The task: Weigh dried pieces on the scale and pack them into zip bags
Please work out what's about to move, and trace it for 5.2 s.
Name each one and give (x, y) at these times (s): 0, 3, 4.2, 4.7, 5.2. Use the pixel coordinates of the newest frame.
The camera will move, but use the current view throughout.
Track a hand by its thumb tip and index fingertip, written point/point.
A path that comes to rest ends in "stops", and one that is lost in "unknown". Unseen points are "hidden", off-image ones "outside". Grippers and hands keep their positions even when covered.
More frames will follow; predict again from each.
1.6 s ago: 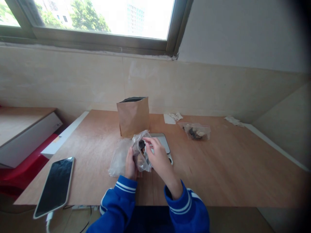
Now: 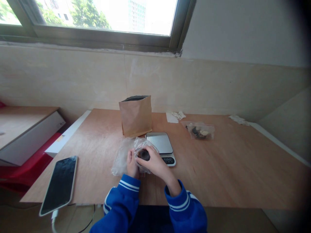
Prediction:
clear zip bag: (142, 155) hidden hidden (138, 151) (139, 149)
handful of dark dried pieces: (144, 155) (135, 102) hidden hidden hidden
right hand: (137, 159)/(138, 150) (131, 103)/(131, 99) (133, 112)/(136, 117) (135, 114)/(136, 115) (143, 112)/(138, 115)

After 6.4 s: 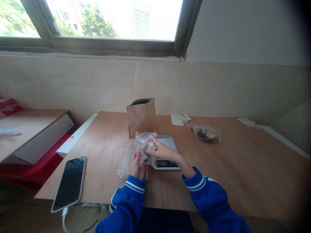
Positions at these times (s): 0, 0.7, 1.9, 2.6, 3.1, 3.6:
clear zip bag: (145, 148) (141, 146) (142, 145) (146, 148) (149, 151) (136, 156)
handful of tan dried pieces: (152, 146) (153, 146) (141, 103) hidden hidden hidden
right hand: (147, 152)/(145, 144) (147, 150)/(144, 145) (136, 102)/(136, 99) (152, 127)/(152, 128) (159, 148)/(156, 147) (186, 142)/(187, 138)

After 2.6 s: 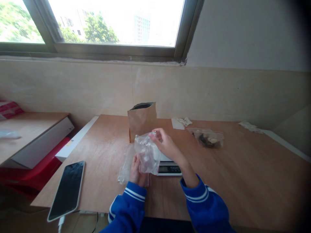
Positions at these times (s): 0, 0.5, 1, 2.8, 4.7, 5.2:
clear zip bag: (147, 153) (149, 156) (137, 161) hidden hidden hidden
clear zip bag: (209, 138) (209, 138) (209, 138) (163, 168) hidden hidden
handful of dark dried pieces: (204, 140) (204, 140) (204, 140) hidden (146, 151) (137, 157)
right hand: (153, 132)/(153, 132) (160, 154)/(157, 152) (188, 146)/(188, 142) (165, 172)/(167, 181) (143, 152)/(142, 149) (137, 162)/(134, 157)

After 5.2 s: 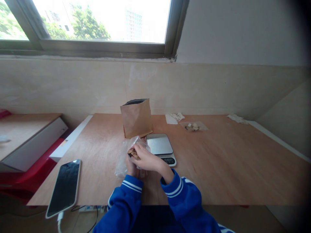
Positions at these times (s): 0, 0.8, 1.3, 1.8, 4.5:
handful of dark dried pieces: (132, 153) (145, 110) (137, 102) hidden hidden
handful of pale dried pieces: hidden (137, 154) (136, 154) (136, 154) (150, 99)
right hand: (132, 157)/(129, 152) (142, 109)/(145, 106) (138, 100)/(134, 101) (139, 133)/(134, 138) (144, 100)/(146, 92)

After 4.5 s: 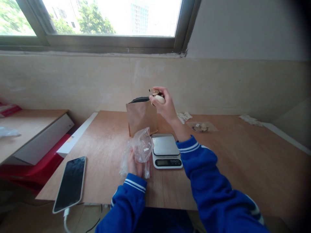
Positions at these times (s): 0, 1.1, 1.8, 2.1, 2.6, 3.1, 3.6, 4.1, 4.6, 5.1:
clear zip bag: (142, 145) (142, 147) (148, 150) (155, 156) (146, 160) (138, 157) (138, 157) hidden hidden hidden
clear zip bag: (202, 127) (202, 127) (202, 127) (202, 127) (202, 127) (202, 127) (200, 127) (165, 154) (157, 159) (159, 163)
handful of pale dried pieces: (158, 97) (145, 101) hidden hidden hidden hidden hidden hidden hidden hidden
handful of pale dried pieces: (204, 127) (204, 127) (204, 127) (204, 127) (204, 127) (204, 127) (184, 148) (163, 168) (165, 166) (166, 164)
left hand: (137, 148)/(139, 145) (137, 146)/(139, 146) (141, 150)/(139, 147) (142, 159)/(140, 151) (141, 151)/(138, 156) (132, 149)/(120, 139) (141, 155)/(141, 146) (161, 154)/(155, 157) unknown
right hand: (151, 97)/(153, 89) (135, 102)/(137, 104) (150, 123)/(151, 122) (162, 131)/(162, 137) (154, 169)/(153, 161) (191, 131)/(192, 126) (204, 127)/(205, 123) (182, 141)/(184, 138) (156, 163)/(155, 169) (158, 163)/(161, 173)

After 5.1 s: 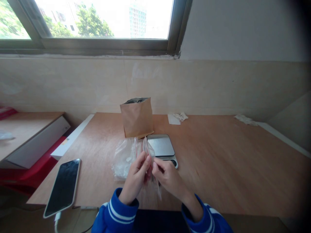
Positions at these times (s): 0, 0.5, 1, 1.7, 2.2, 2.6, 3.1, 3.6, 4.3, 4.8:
clear zip bag: (151, 165) (156, 157) (145, 152) (136, 149) (134, 147) (133, 145) (133, 143) (134, 147) (130, 146) (128, 146)
handful of brown dried pieces: (154, 156) (152, 153) (150, 150) (147, 147) (138, 95) (136, 101) hidden hidden hidden hidden
handful of pale dried pieces: (160, 165) (161, 163) (149, 160) (137, 157) (134, 155) (134, 153) (137, 152) (138, 146) (143, 144) (146, 146)
left hand: (153, 158)/(149, 168) (133, 154)/(135, 158) unknown
right hand: (151, 164)/(154, 175) (178, 146)/(179, 161) (156, 147)/(159, 148) (142, 151)/(140, 143) (138, 100)/(139, 95) (136, 103)/(131, 100) (143, 123)/(139, 125) (134, 157)/(133, 149) (137, 150)/(137, 147) (139, 151)/(139, 147)

